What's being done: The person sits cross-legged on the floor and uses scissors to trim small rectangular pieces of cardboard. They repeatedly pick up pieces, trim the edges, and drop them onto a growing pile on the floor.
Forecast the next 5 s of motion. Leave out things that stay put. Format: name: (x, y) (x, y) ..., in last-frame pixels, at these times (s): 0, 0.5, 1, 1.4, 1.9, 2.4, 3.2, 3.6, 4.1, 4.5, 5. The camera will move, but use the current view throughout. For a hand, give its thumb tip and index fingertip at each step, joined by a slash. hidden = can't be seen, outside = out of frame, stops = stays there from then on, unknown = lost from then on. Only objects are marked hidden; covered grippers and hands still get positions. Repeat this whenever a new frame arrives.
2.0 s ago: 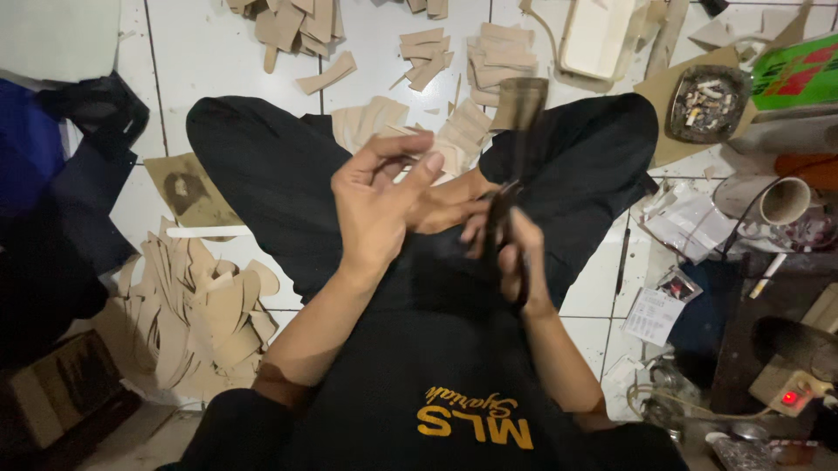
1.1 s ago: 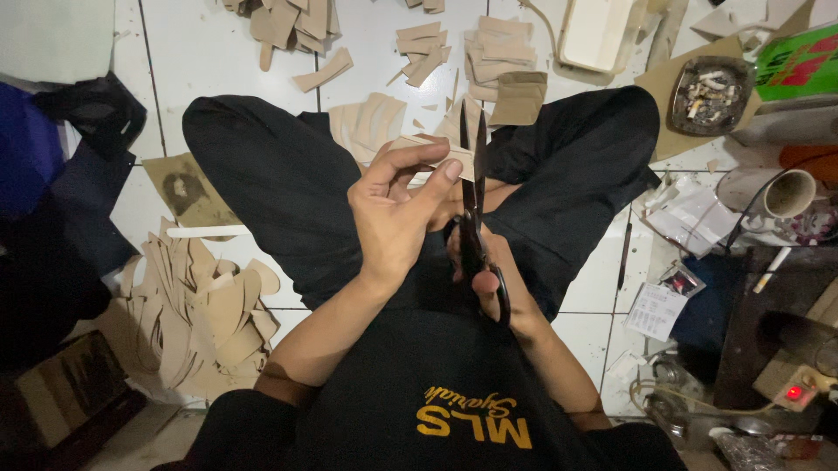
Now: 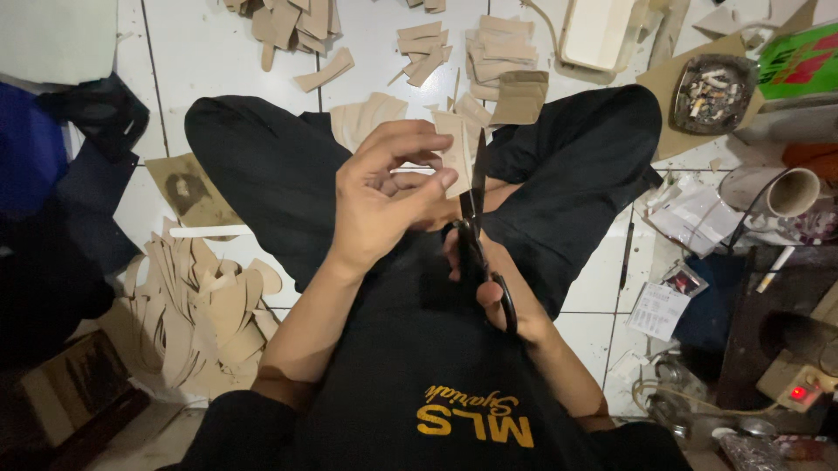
large black scissors: (474, 228) (474, 225) (479, 224) (478, 214) (534, 197) (536, 198) (478, 228) (481, 226) (482, 226) (483, 231) (490, 226)
small tan cardboard piece: (453, 157) (457, 159) (471, 181) (461, 165) (423, 69) hidden hidden hidden hidden hidden hidden
tan cardboard piece with traced outline: (520, 98) (520, 98) (520, 98) (520, 98) (520, 98) (527, 91) hidden (513, 144) (518, 139) (519, 148) (520, 159)
left hand: (454, 176)/(442, 140) (458, 180)/(444, 140) (472, 201)/(462, 152) (458, 179)/(444, 133) (418, 78)/(408, 64) (505, 118)/(510, 108) (453, 138)/(452, 103) (464, 180)/(460, 111) (468, 184)/(461, 113) (469, 193)/(466, 118) (480, 181)/(483, 125)
right hand: (502, 305)/(437, 253) (493, 304)/(455, 277) (494, 300)/(453, 268) (482, 245)/(457, 255) (540, 213)/(508, 232) (539, 217)/(509, 233) (491, 280)/(454, 251) (507, 297)/(449, 246) (511, 297)/(456, 260) (517, 302)/(457, 266) (518, 293)/(462, 260)

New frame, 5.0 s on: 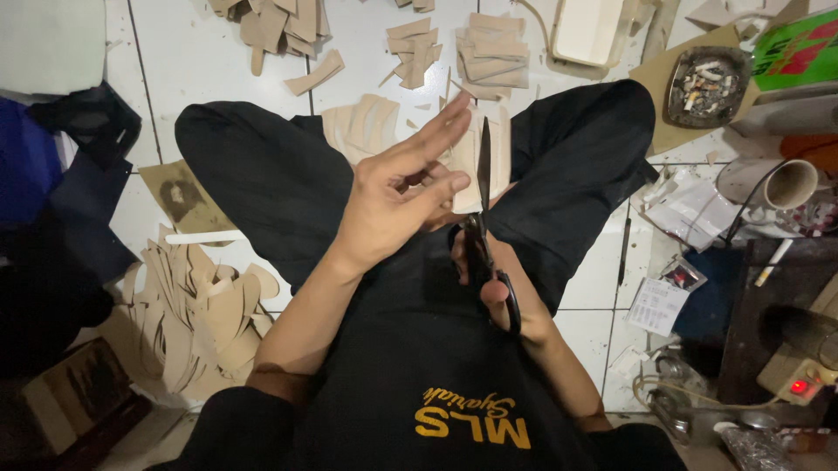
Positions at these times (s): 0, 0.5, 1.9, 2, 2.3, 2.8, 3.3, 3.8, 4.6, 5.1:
large black scissors: (481, 225) (487, 229) (465, 233) (466, 233) (466, 226) (577, 147) (494, 210) (469, 230) (558, 149) (467, 229)
tan cardboard piece with traced outline: hidden hidden (411, 208) (414, 210) (412, 208) (485, 180) hidden (368, 213) (457, 182) hidden
left hand: (469, 180)/(469, 123) (479, 198)/(479, 135) (447, 196)/(441, 196) (447, 194)/(440, 197) (441, 183)/(435, 186) (458, 205)/(456, 189) (427, 178)/(437, 185) (440, 192)/(441, 203) (459, 183)/(452, 147) (430, 175)/(409, 131)
right hand: (508, 293)/(454, 260) (504, 293)/(451, 256) (498, 328)/(445, 260) (496, 316)/(458, 281) (474, 296)/(473, 280) (486, 201)/(509, 183) (497, 282)/(470, 259) (491, 308)/(452, 263) (470, 209)/(495, 189) (486, 298)/(440, 250)

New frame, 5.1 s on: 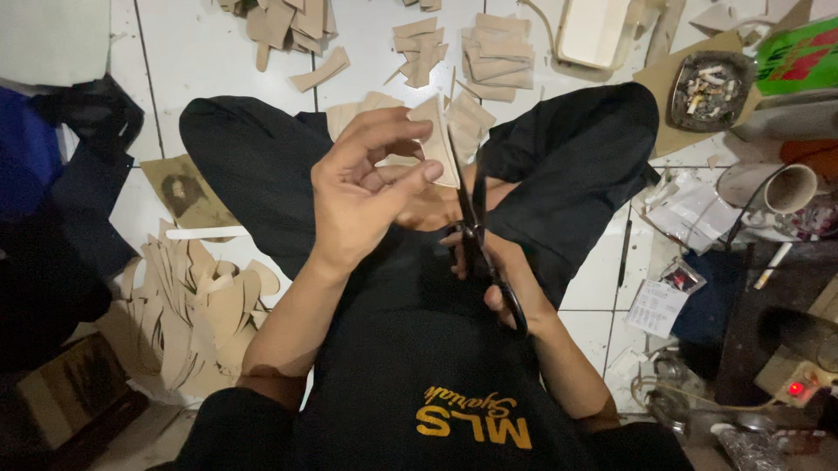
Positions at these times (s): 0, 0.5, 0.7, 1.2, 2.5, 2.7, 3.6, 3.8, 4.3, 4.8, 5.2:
large black scissors: (474, 228) (475, 232) (476, 230) (479, 225) (538, 188) (536, 194) (559, 155) (553, 156) (526, 141) (460, 238) (467, 226)
tan cardboard piece with traced outline: (436, 141) (451, 152) (453, 152) (469, 172) (427, 60) hidden hidden hidden hidden hidden hidden
cardboard offcut with curved outlines: (411, 159) (411, 159) (411, 159) (411, 159) (411, 159) (411, 159) (412, 165) (414, 163) (377, 109) stops
tan cardboard piece with traced outline: hidden hidden hidden hidden (465, 128) (464, 132) (485, 155) (482, 155) (456, 156) (402, 78) (456, 138)
left hand: (441, 172)/(421, 128) (451, 176)/(436, 134) (453, 173)/(435, 128) (467, 188)/(450, 148) (423, 74)/(427, 72) (459, 138)/(443, 113) (414, 151)/(419, 133) (416, 149)/(423, 148) (420, 173)/(444, 158) (398, 112)/(388, 84) (444, 172)/(437, 135)
right hand: (494, 296)/(446, 248) (507, 308)/(444, 234) (508, 315)/(459, 276) (498, 299)/(453, 260) (545, 208)/(512, 228) (548, 212)/(509, 233) (498, 163)/(523, 168) (492, 159)/(514, 164) (475, 179)/(503, 169) (470, 290)/(437, 259) (491, 292)/(438, 248)

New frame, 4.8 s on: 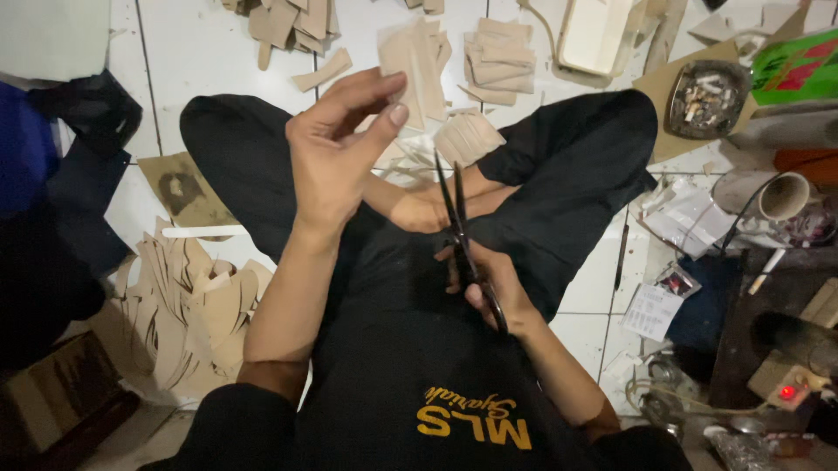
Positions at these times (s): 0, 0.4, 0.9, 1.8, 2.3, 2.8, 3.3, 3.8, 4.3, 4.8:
large black scissors: (461, 238) (470, 226) (476, 226) (482, 230) (488, 235) (488, 226) (466, 238) (467, 233) (517, 208) (564, 147)
tan cardboard piece with traced outline: (411, 75) (463, 136) (466, 139) (478, 178) (484, 199) (453, 187) (425, 200) (427, 197) (421, 137) (475, 173)
left hand: (402, 110)/(393, 82) (448, 171)/(442, 133) (456, 173)/(447, 135) (470, 196)/(463, 150) (485, 208)/(478, 164) (458, 198)/(460, 141) (440, 204)/(442, 219) (453, 201)/(452, 219) (432, 134)/(437, 131) (474, 195)/(455, 153)
right hand: (472, 290)/(437, 259) (495, 292)/(440, 248) (503, 294)/(455, 265) (501, 297)/(448, 265) (467, 297)/(443, 263) (497, 307)/(451, 263) (493, 317)/(441, 253) (491, 309)/(462, 275) (515, 255)/(486, 246) (479, 200)/(498, 186)

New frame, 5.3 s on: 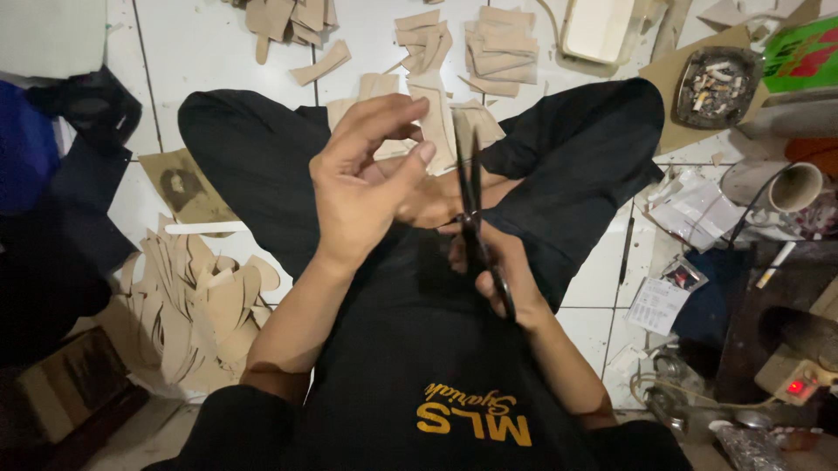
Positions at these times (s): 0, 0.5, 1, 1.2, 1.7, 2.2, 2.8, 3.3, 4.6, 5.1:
large black scissors: (471, 220) (474, 216) (479, 215) (479, 217) (480, 215) (473, 216) (470, 211) (541, 188) (562, 145) (541, 168)
tan cardboard piece with traced outline: (433, 122) (453, 147) (465, 157) (470, 167) (457, 168) (448, 180) (439, 177) (413, 63) hidden hidden
tan cardboard piece with traced outline: (456, 137) (456, 137) (456, 137) (456, 137) (456, 137) (456, 137) (456, 137) (456, 137) (467, 185) (451, 115)
left hand: (429, 146)/(418, 105) (451, 166)/(441, 124) (467, 183)/(453, 133) (467, 192)/(457, 144) (454, 181)/(455, 148) (427, 189)/(455, 172) (425, 181)/(450, 167) (409, 65)/(402, 60) (421, 134)/(434, 106) (437, 149)/(419, 105)
right hand: (485, 281)/(442, 234) (498, 295)/(440, 242) (462, 274)/(450, 256) (506, 292)/(449, 255) (486, 285)/(458, 268) (490, 300)/(446, 247) (469, 266)/(465, 261) (547, 217)/(515, 234) (484, 195)/(512, 186) (534, 212)/(500, 188)

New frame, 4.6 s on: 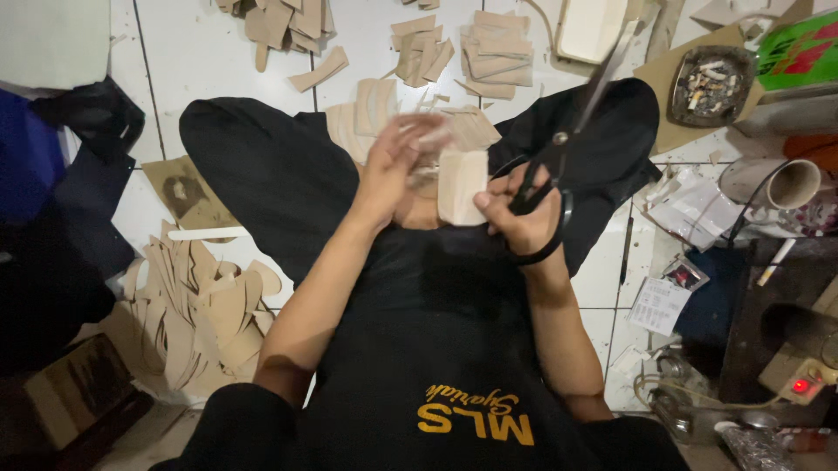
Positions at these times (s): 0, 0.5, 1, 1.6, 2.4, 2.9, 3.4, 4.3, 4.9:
large black scissors: (558, 147) (536, 170) (477, 219) (478, 222) (479, 224) (491, 232) (497, 237) (465, 234) (466, 230)
tan cardboard piece with traced outline: (462, 187) (444, 120) (465, 132) (461, 135) (469, 170) (486, 193) (491, 204) (429, 203) (423, 194)
left hand: (418, 138)/(431, 111) (433, 152)/(414, 109) (453, 170)/(439, 129) (455, 169)/(441, 128) (469, 174)/(456, 135) (489, 196)/(483, 155) (495, 208)/(491, 166) (447, 204)/(449, 227) (449, 197)/(447, 216)
right hand: (481, 197)/(510, 188) (530, 212)/(497, 190) (496, 290)/(448, 242) (504, 298)/(454, 265) (507, 300)/(456, 266) (506, 292)/(454, 259) (471, 247)/(451, 255) (499, 315)/(439, 233) (508, 317)/(461, 274)

